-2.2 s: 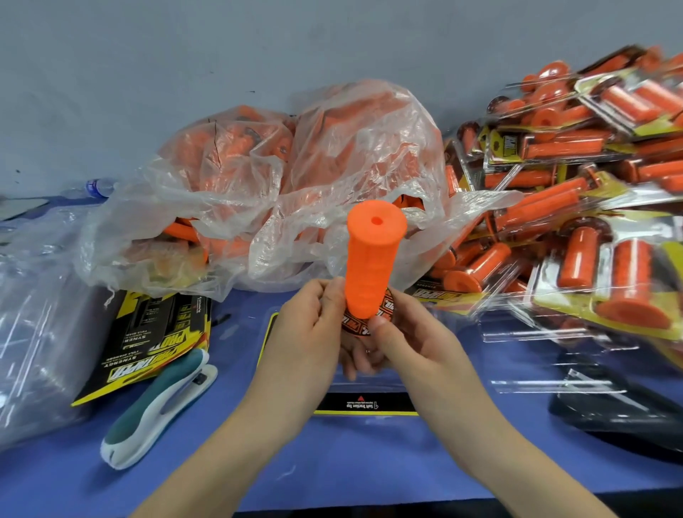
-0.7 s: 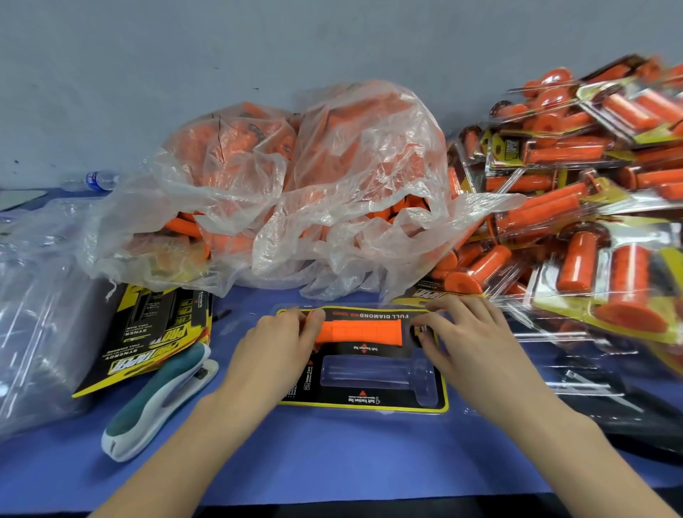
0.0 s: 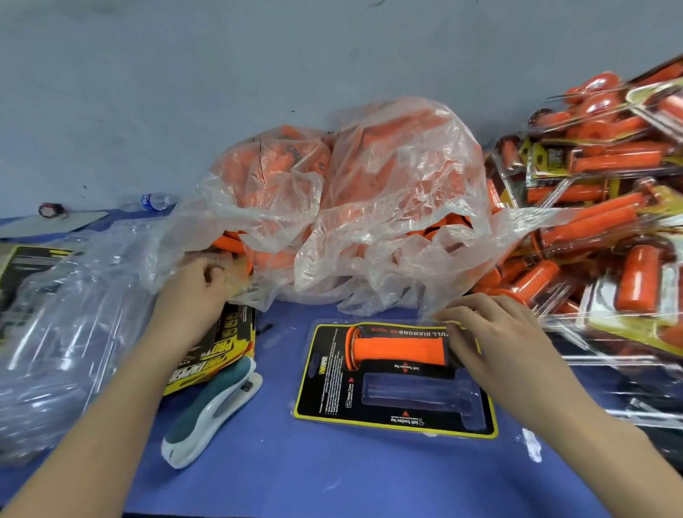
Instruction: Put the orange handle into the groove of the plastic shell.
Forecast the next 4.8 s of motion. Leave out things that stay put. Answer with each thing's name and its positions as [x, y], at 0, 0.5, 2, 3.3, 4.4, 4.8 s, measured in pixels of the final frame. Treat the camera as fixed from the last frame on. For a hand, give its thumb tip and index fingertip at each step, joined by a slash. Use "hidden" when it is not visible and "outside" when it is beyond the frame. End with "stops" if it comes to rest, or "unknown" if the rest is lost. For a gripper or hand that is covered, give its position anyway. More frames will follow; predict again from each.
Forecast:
orange handle grip: hidden hidden [461, 320] [429, 376] [439, 394] [422, 398]
left hand: [214, 267]/[220, 274] [265, 260]/[262, 260] [437, 319]/[450, 308] [441, 394]/[445, 361] [458, 406]/[452, 370] [359, 337]/[360, 326]
right hand: [455, 334]/[444, 322] [435, 320]/[424, 310] [434, 338]/[450, 300] [507, 309]/[489, 284] [497, 337]/[477, 320] [523, 402]/[511, 404]

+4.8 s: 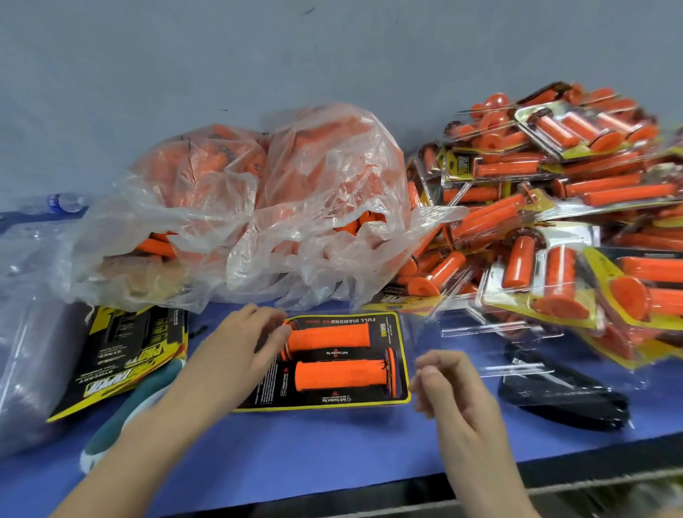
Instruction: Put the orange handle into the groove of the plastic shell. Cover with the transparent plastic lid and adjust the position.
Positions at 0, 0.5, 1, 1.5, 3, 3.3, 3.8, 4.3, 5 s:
orange handle grip: [326, 337] [326, 337] [326, 337] [326, 337] [326, 337] [326, 337] [326, 337] [324, 353] [350, 362]
orange handle grip: [344, 374] [352, 374] [367, 374] [375, 373] [358, 387] [358, 387] [358, 387] [342, 388] [372, 394]
clear clamshell package with black and yellow card: [322, 361] [321, 360] [321, 360] [321, 360] [328, 368] [332, 369] [332, 370] [312, 371] [340, 376]
left hand: [290, 328]/[292, 318] [380, 364]/[378, 329] [389, 353]/[386, 352] [384, 348]/[378, 344] [247, 350]/[253, 337] [232, 361]/[242, 343] [352, 440]/[351, 409] [346, 420]/[347, 423] [266, 399]/[257, 411]
right hand: [425, 367]/[414, 368] [396, 379]/[405, 357] [394, 381]/[397, 353] [394, 381]/[397, 356] [460, 387]/[472, 381] [394, 417]/[383, 403] [415, 427]/[387, 413] [401, 410]/[404, 409] [432, 420]/[445, 417]

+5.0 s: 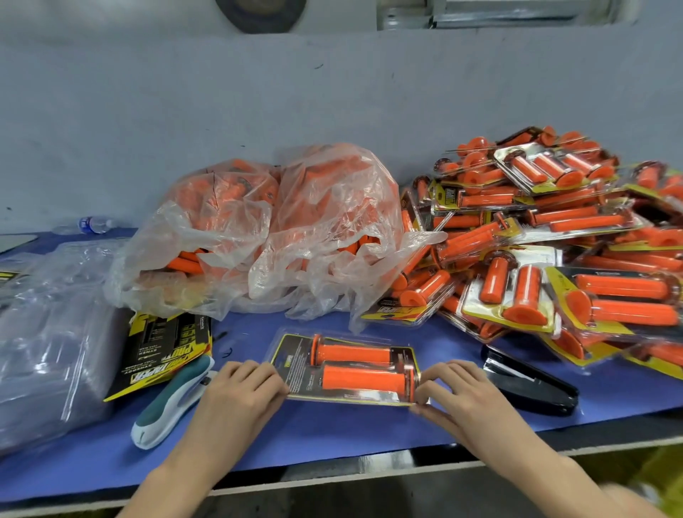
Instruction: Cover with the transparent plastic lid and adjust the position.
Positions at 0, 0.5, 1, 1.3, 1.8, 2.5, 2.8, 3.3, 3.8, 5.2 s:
orange handle grip: [350, 354] [311, 364] [302, 370] [292, 366] [297, 375] [323, 372] [323, 385] [350, 383] [353, 375] [369, 379]
orange handle grip: [367, 380] [347, 378] [345, 369] [332, 359] [326, 351] [315, 346] [312, 359] [313, 371] [315, 374] [332, 390]
clear clamshell package with black and yellow card: [341, 370] [319, 382] [314, 391] [309, 388] [323, 381] [333, 364] [342, 373] [345, 378] [343, 375] [357, 386]
left hand: [282, 384]/[273, 395] [291, 439]/[282, 443] [268, 428]/[258, 437] [258, 423]/[244, 436] [289, 436]/[287, 428] [284, 383]/[284, 390] [303, 403]/[297, 410] [289, 428]/[286, 424] [291, 419]/[285, 412] [306, 436]/[297, 426]
right hand: [415, 401]/[426, 400] [345, 419]/[340, 417] [310, 442]/[305, 445] [352, 437]/[340, 429] [365, 446]/[354, 433] [389, 415]/[379, 400] [346, 407]/[352, 403] [311, 432]/[314, 432] [295, 431]/[306, 436] [325, 448]/[343, 445]

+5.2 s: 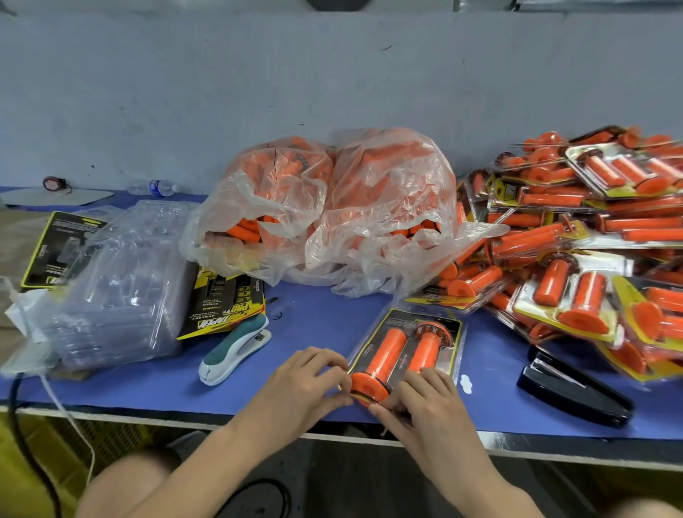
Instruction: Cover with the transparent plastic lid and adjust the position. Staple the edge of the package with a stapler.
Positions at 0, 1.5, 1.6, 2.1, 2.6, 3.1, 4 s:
orange handle grip: [425, 354] [379, 321] [379, 323] [389, 321] [397, 320] stops
orange handle grip: [382, 361] [379, 351] [379, 353] [387, 351] [394, 346] stops
clear clamshell package with black and yellow card: [406, 361] [368, 338] [369, 339] [378, 336] [386, 334] stops
teal and white stapler: [234, 348] [240, 336] [237, 339] [317, 386] [364, 385] [371, 384] [282, 356]
left hand: [353, 398]/[344, 388] [255, 346]/[228, 331] [257, 351]/[230, 332] [330, 342]/[333, 370] [375, 342]/[370, 388] [390, 345]/[389, 387] [301, 320]/[287, 364]
right hand: [372, 411]/[387, 412] [390, 383]/[387, 377] [390, 385]/[386, 376] [394, 381]/[400, 378] [397, 381]/[403, 373] [394, 381]/[408, 379] [391, 379]/[387, 370]

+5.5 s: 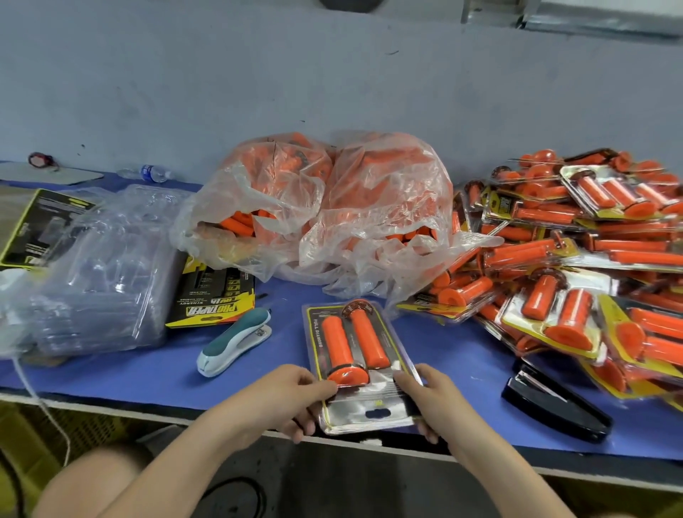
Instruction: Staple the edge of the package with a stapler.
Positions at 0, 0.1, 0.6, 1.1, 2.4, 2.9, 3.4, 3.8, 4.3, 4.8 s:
orange handle grip: [339, 349] [341, 348] [348, 357] [339, 349] [334, 338] [333, 337] [335, 339] [339, 340] [333, 336] [334, 321]
orange handle grip: [367, 336] [368, 335] [354, 331] [342, 324] [335, 312] [335, 312] [339, 314] [342, 315] [337, 312] [341, 307]
clear clamshell package with black and yellow card: [357, 365] [361, 363] [359, 358] [349, 347] [346, 335] [345, 334] [350, 337] [355, 338] [348, 336] [344, 324]
teal and white stapler: [234, 342] [234, 342] [234, 342] [234, 342] [245, 336] [331, 403] [352, 392] [356, 397] [348, 390] [235, 340]
left hand: [337, 384]/[327, 402] [330, 365]/[327, 380] [304, 333]/[303, 341] [291, 336]/[297, 342] [265, 310]/[247, 321] [354, 358]/[340, 407] [380, 354]/[376, 394] [382, 356]/[378, 394] [372, 352]/[368, 394] [255, 338]/[240, 319]
right hand: [395, 372]/[395, 383] [396, 369]/[398, 387] [389, 322]/[390, 310] [363, 379]/[365, 370] [384, 387]/[370, 370] [389, 399]/[375, 378] [396, 396]/[379, 383] [374, 395]/[375, 354] [375, 392]/[371, 351] [376, 349]/[370, 344]

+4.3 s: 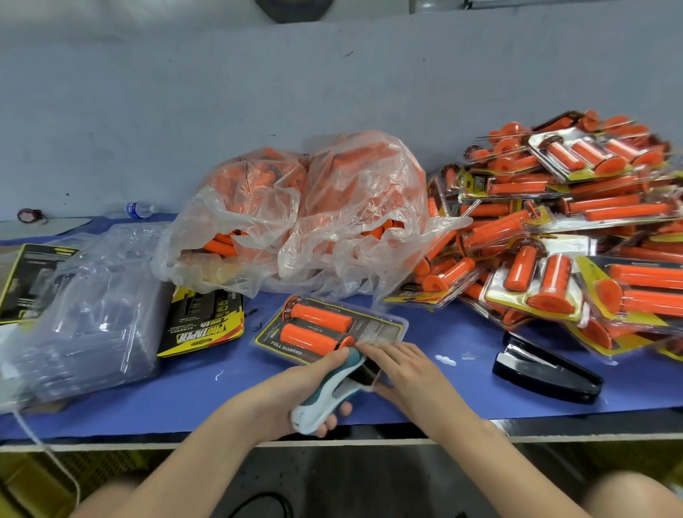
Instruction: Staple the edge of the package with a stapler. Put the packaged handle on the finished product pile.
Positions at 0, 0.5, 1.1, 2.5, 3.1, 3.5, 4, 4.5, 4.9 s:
orange handle grip: [315, 341] [309, 326] [309, 324] [592, 44] outside hidden hidden hidden hidden
orange handle grip: [319, 316] [318, 311] [363, 345] [617, 72] hidden hidden hidden hidden hidden
clear clamshell package with black and yellow card: [330, 337] [320, 327] [332, 311] [610, 49] outside hidden hidden hidden hidden
teal and white stapler: [331, 390] [222, 359] [211, 368] stops
left hand: [353, 350]/[358, 391] [244, 354]/[228, 338] [278, 292]/[296, 322] [549, 108]/[545, 120] [428, 211]/[429, 214] [200, 238]/[210, 246] [97, 396]/[112, 322] [70, 340]/[78, 330] [81, 354]/[81, 332]
right hand: [366, 388]/[357, 349] [356, 346]/[352, 342] [388, 256]/[402, 232] [623, 264]/[600, 263] [447, 282]/[441, 278] [279, 297]/[271, 297] [128, 349]/[123, 341] [100, 326]/[102, 321] [111, 330]/[109, 324]

